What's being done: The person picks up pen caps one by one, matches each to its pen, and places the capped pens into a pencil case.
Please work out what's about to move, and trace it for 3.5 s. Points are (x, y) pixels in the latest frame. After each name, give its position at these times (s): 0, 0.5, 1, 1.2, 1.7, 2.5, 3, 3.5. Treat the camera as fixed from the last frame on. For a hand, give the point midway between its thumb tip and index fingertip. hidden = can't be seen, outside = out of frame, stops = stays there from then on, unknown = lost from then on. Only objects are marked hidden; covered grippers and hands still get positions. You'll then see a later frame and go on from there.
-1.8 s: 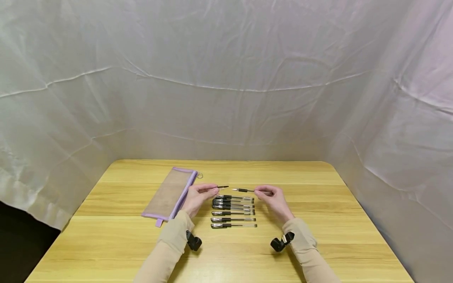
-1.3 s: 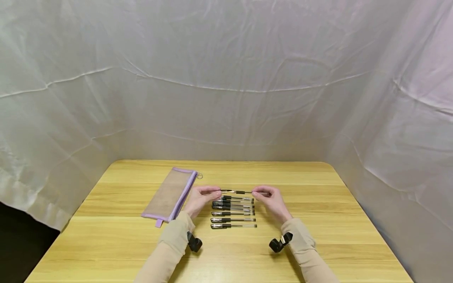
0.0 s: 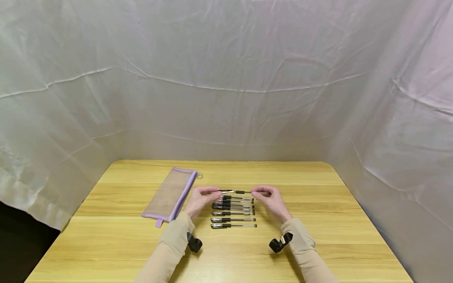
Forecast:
clear pen cap with black clip: (225, 191) (227, 193) (228, 194) (228, 193) (227, 195) (226, 194) (228, 194) (238, 193)
left hand: (222, 192) (224, 193) (225, 194) (226, 194) (225, 195) (223, 193) (218, 193) (211, 195)
right hand: (253, 192) (252, 194) (250, 194) (250, 194) (248, 195) (251, 196) (257, 197) (265, 198)

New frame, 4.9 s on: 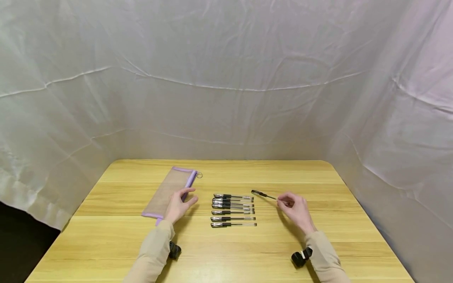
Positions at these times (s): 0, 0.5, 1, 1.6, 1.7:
clear pen cap with black clip: (256, 192) (258, 191) (254, 193) (234, 191) (230, 191)
clear gel pen with black grip: (270, 197) (270, 199) (268, 199) (248, 192) (244, 191)
left hand: (197, 193) (193, 193) (189, 196) (185, 197) (184, 198)
right hand: (279, 202) (280, 205) (278, 204) (261, 193) (257, 192)

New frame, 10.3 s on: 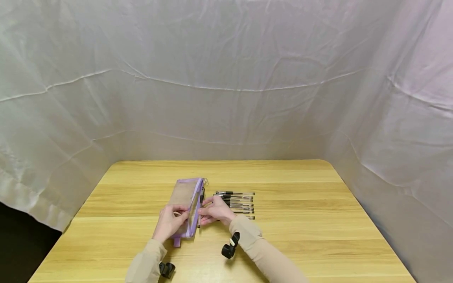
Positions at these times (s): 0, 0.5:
clear gel pen with black grip: (201, 205) (173, 207)

